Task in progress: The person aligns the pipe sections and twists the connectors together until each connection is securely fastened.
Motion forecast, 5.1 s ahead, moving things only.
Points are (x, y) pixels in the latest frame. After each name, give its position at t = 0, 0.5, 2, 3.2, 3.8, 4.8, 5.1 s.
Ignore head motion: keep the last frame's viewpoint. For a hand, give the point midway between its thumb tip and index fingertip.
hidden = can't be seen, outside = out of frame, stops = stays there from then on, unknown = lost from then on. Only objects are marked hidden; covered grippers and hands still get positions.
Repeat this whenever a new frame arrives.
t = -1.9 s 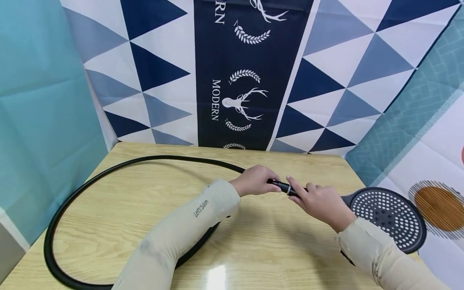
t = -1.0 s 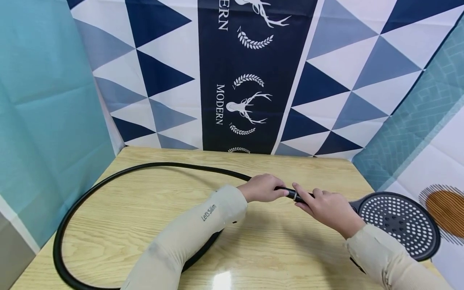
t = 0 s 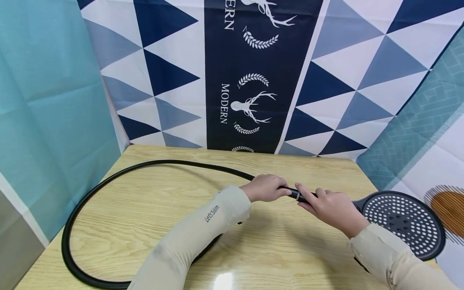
black handheld shower head: (384, 217) (385, 217) (383, 218) (381, 211) (371, 206) (355, 184) (346, 183)
left hand: (297, 193) (297, 193) (299, 200) (291, 196) (289, 184) (280, 177) (272, 180)
right hand: (307, 195) (307, 194) (308, 197) (315, 198) (315, 192) (323, 183) (319, 182)

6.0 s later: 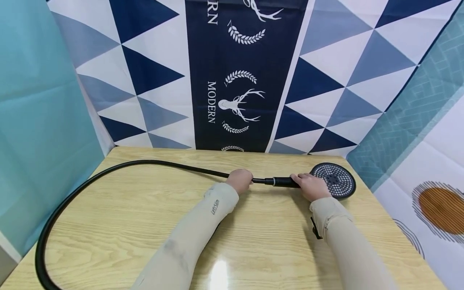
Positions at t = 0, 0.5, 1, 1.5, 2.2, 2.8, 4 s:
black handheld shower head: (320, 180) (312, 179) (309, 182) (309, 182) (311, 186) (307, 184) (307, 184)
left hand: (258, 185) (255, 184) (255, 186) (252, 185) (252, 181) (241, 178) (233, 204)
right hand: (304, 181) (299, 180) (296, 183) (296, 183) (295, 181) (304, 173) (326, 216)

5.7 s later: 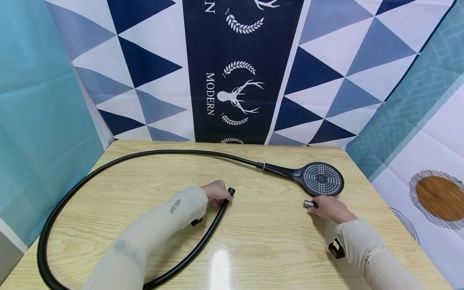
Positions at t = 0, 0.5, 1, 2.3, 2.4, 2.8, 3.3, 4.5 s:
black flexible shower hose: (62, 201) (63, 200) (59, 202) (74, 184) stops
silver metal pipe fitting: (310, 204) (311, 206) (310, 207) (290, 194) (290, 194) (293, 195) (290, 196) (279, 202)
left hand: (237, 200) (247, 201) (250, 194) (266, 202) (267, 204) (271, 201) (268, 207) (266, 216)
right hand: (318, 210) (319, 210) (316, 212) (290, 196) (291, 197) (294, 197) (292, 198) (280, 204)

